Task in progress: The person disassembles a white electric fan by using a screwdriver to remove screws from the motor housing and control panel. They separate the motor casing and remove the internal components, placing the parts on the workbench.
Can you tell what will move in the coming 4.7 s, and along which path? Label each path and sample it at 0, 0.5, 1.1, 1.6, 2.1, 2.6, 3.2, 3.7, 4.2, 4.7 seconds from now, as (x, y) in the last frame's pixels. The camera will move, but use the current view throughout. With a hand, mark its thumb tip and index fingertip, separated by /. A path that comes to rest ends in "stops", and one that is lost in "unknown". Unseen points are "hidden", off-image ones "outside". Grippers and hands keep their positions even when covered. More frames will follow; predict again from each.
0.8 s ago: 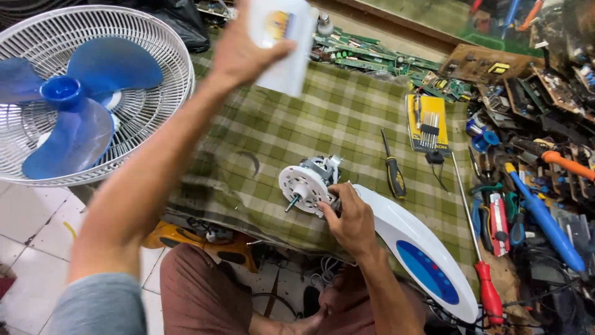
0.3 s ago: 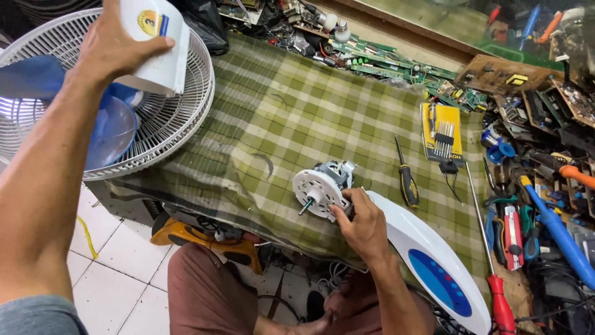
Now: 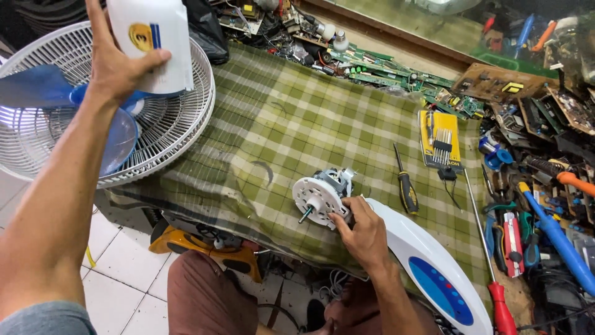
white motor cover with sticker: (153, 45) (150, 44) (110, 32) (158, 46) (147, 49) (126, 40) (134, 49) (143, 49) stops
white fan grille with blue blades: (100, 104) (100, 104) (100, 104) (100, 104) (100, 104) (87, 93) (70, 101) (123, 105) stops
white fan body with motor and blue control panel: (398, 234) (397, 234) (399, 233) (399, 234) (391, 229) (386, 225) (386, 225) (389, 232) (381, 251) (284, 229)
left hand: (169, 54)/outside (148, 45)/outside (126, 25)/outside (152, 59)/(126, 27) (74, 223)/(68, 221) (76, 168)/(54, 160) (84, 167)/(26, 161) (56, 192)/(28, 210) (340, 251)/(328, 231) (288, 215)/(273, 198)
right hand: (329, 217)/(342, 205) (329, 217)/(341, 207) (331, 216)/(341, 205) (329, 216)/(340, 202) (383, 217)/(398, 203) (375, 237)/(389, 214) (374, 234)/(393, 213) (374, 235)/(398, 227) (360, 247)/(386, 244) (386, 236)/(395, 229)

